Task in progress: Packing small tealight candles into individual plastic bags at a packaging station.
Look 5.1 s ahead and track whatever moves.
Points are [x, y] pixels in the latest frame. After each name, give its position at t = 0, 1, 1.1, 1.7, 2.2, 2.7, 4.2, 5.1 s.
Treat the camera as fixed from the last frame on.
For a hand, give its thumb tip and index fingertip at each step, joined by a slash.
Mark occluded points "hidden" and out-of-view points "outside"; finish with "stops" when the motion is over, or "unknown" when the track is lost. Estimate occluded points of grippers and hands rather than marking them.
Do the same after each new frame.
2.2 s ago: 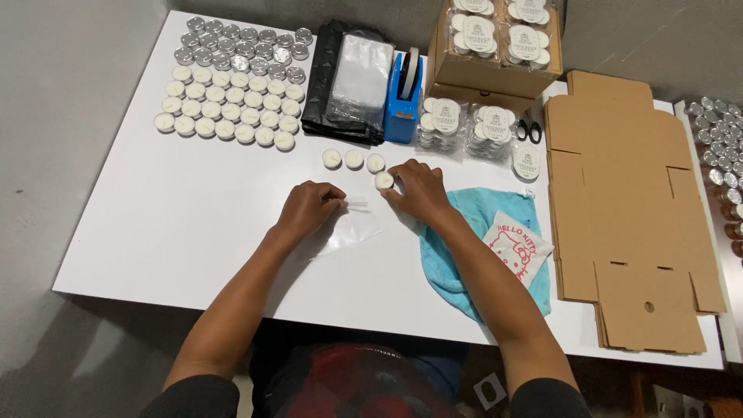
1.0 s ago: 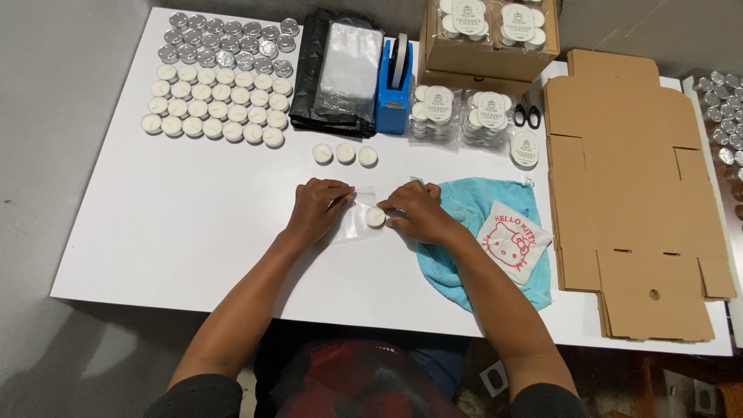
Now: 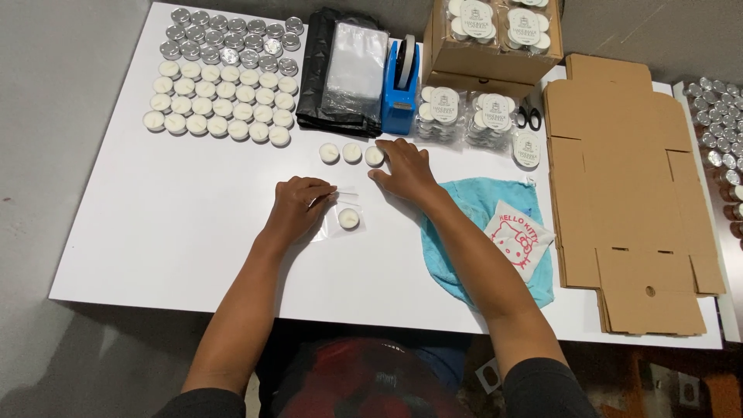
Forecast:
white tealight candle: [348, 218] [351, 220] [355, 220] [372, 220] [370, 222] [348, 219] [340, 216] [370, 223]
white tealight candle: [374, 156] [385, 187] [386, 192] [380, 202] [369, 203] [345, 200] [338, 197] [365, 202]
white tealight candle: [352, 153] [352, 153] [352, 153] [352, 153] [352, 153] [352, 153] [385, 195] [380, 200]
small clear plastic bag: [338, 216] [343, 216] [345, 216] [359, 217] [358, 218] [339, 215] [333, 211] [358, 217]
left hand: [334, 197]/[336, 190] [337, 194]/[340, 189] [340, 194]/[343, 189] [358, 196]/[362, 189] [357, 197]/[360, 191] [333, 196]/[337, 190] [326, 188]/[331, 185] [356, 196]/[362, 191]
right hand: [375, 174]/[380, 144] [388, 200]/[389, 178] [390, 206]/[391, 184] [388, 214]/[385, 190] [388, 211]/[380, 177] [385, 184]/[383, 169] [387, 207]/[387, 183] [385, 214]/[388, 186]

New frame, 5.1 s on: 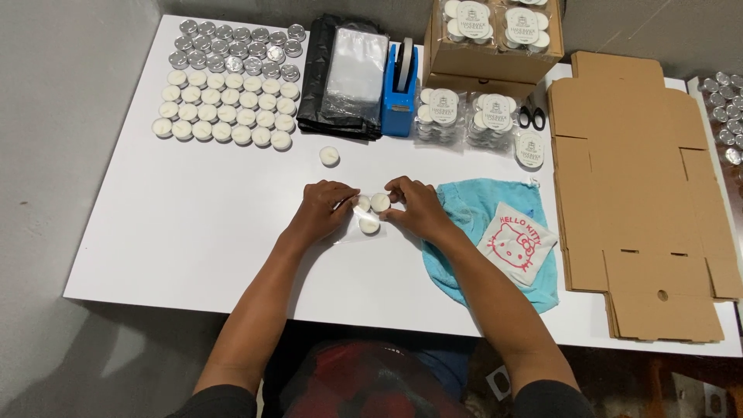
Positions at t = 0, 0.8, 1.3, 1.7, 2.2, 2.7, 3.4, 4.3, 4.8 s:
white tealight candle: [369, 225] [359, 224] [310, 218] [308, 216] [345, 213] [367, 215] [354, 225] [346, 225] [340, 227]
white tealight candle: [363, 204] [343, 211] [288, 210] [286, 209] [326, 209] [352, 209] hidden [343, 208] hidden
white tealight candle: [380, 202] [360, 202] [307, 197] [302, 198] [342, 193] [367, 195] [367, 198] [358, 199] [354, 202]
white tealight candle: [330, 156] [330, 156] [330, 156] [342, 166] [402, 188] [389, 210] [373, 218] [364, 217] [358, 220]
small clear plastic bag: [358, 219] [347, 218] [294, 220] [292, 219] [332, 218] [357, 217] stops
left hand: [355, 199]/[361, 193] [343, 197]/[349, 194] [286, 193]/[292, 189] [287, 192]/[287, 185] [331, 189]/[331, 186] [356, 190]/[358, 186] [355, 191]/[358, 187] [359, 234]/[344, 189] [359, 238]/[350, 194]
right hand: [385, 216]/[387, 188] [384, 202]/[383, 190] [333, 173]/[336, 147] [338, 178]/[339, 156] [404, 200]/[404, 177] [393, 221]/[391, 200] [391, 220]/[385, 200] [380, 215]/[380, 205] [374, 215]/[376, 212]

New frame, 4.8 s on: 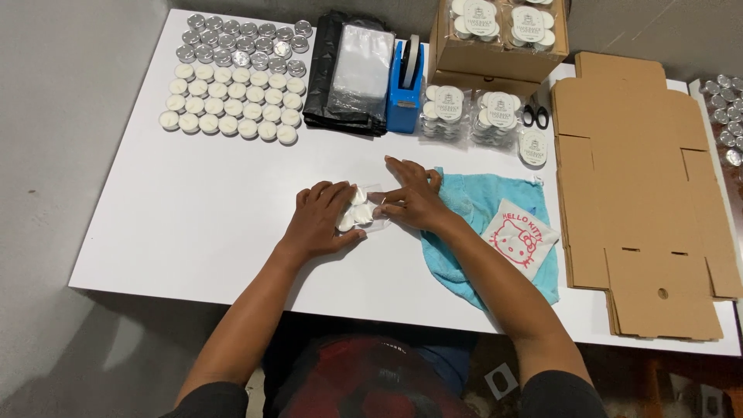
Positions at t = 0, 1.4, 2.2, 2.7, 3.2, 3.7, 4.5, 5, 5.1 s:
white tealight candle: [359, 197] [353, 206] [352, 200] [342, 200] [371, 211] stops
white tealight candle: [362, 215] [352, 225] [354, 219] [358, 206] [370, 232] stops
white printed label card: [533, 147] [533, 147] [533, 147] [533, 147] [533, 147] [534, 150] [532, 150] [379, 145] [371, 150]
left hand: [364, 232]/[355, 189] [368, 237]/[359, 191] [359, 224]/[351, 191] [364, 211]/[332, 188] [339, 179]/[335, 165] [346, 174]/[360, 167] [349, 178]/[355, 175] stops
right hand: [378, 211]/[380, 207] [365, 223]/[364, 206] [430, 208]/[428, 204] [483, 185]/[482, 174] [538, 151]/[549, 153] [547, 154]/[553, 155] [539, 150]/[557, 126] [389, 141]/[390, 128] [379, 144]/[381, 131]

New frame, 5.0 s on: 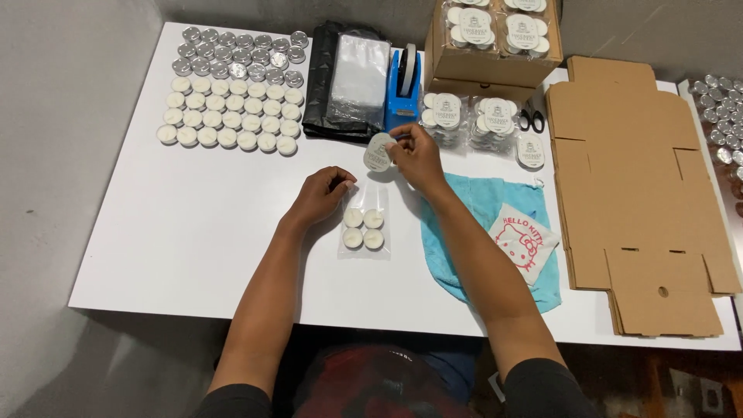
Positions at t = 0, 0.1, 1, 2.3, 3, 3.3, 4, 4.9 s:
white tealight candle: [353, 238] [353, 238] [349, 240] [339, 241] [336, 243] [336, 243] hidden hidden
white tealight candle: [374, 239] [374, 239] [370, 243] [360, 249] [359, 252] [358, 252] hidden hidden
small clear plastic bag: [365, 223] [364, 223] [362, 228] [356, 229] [355, 229] [354, 229] [374, 206] [385, 180]
white printed label card: [380, 152] [372, 157] [365, 207] [359, 228] [355, 235] [355, 233] hidden hidden
left hand: [348, 183]/[354, 182] [348, 183]/[353, 182] [348, 184]/[353, 181] [349, 186]/[353, 183] [346, 188]/[351, 184] [336, 200]/[335, 196] [351, 181]/[352, 185] [359, 165]/[365, 159]
right hand: [390, 147]/[391, 135] [380, 151]/[382, 138] [374, 185]/[366, 185] [371, 206]/[366, 205] [386, 189]/[379, 176] [383, 217]/[385, 221] [404, 187]/[403, 182] [412, 163]/[412, 160]

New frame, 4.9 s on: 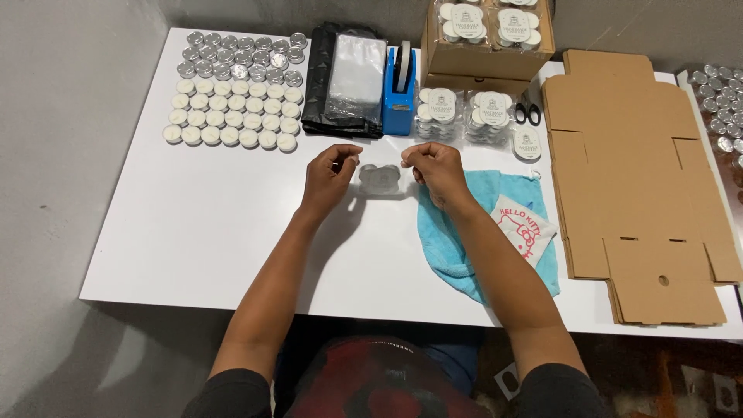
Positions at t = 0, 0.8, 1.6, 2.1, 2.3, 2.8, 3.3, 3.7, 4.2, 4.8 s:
small clear plastic bag: [380, 173] [380, 203] [383, 200] [377, 196] stops
piece of clear tape: hidden hidden hidden hidden hidden hidden [397, 86] [395, 98] [397, 114] [373, 187]
left hand: [354, 159]/[360, 153] [357, 219]/[362, 213] [372, 208]/[375, 205] [359, 205]/[364, 203] stops
right hand: [406, 156]/[406, 154] [406, 212]/[394, 204] [405, 212]/[396, 204] [416, 138]/[413, 133] [414, 111]/[412, 107] [400, 100]/[403, 105] [399, 94]/[401, 102] [396, 110]/[398, 117] [399, 118]/[396, 124] [377, 183]/[372, 182]

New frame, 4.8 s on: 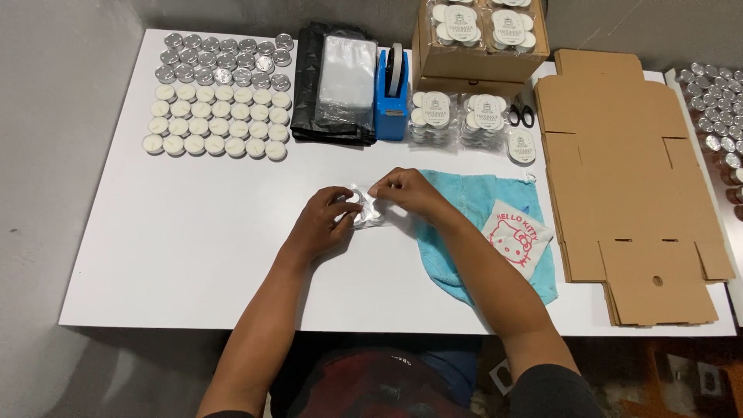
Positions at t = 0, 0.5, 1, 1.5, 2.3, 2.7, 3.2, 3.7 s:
small clear plastic bag: [368, 207] [366, 205] [366, 208] [376, 209] [380, 205] [381, 203] [431, 145] [436, 103]
white printed label card: hidden hidden hidden hidden [382, 202] [384, 201] [435, 144] [439, 103]
left hand: [351, 215]/[358, 211] [353, 214]/[359, 210] [354, 232]/[362, 211] [358, 210]/[363, 204] [360, 206]/[350, 179] [361, 202]/[353, 180] [356, 199]/[350, 179] [354, 201]/[351, 182]
right hand: [375, 194]/[369, 192] [367, 202]/[370, 199] [380, 216]/[368, 201] [392, 212]/[380, 202] [396, 203]/[391, 197] [396, 203]/[393, 195] [449, 147]/[449, 149] [449, 103]/[451, 105]

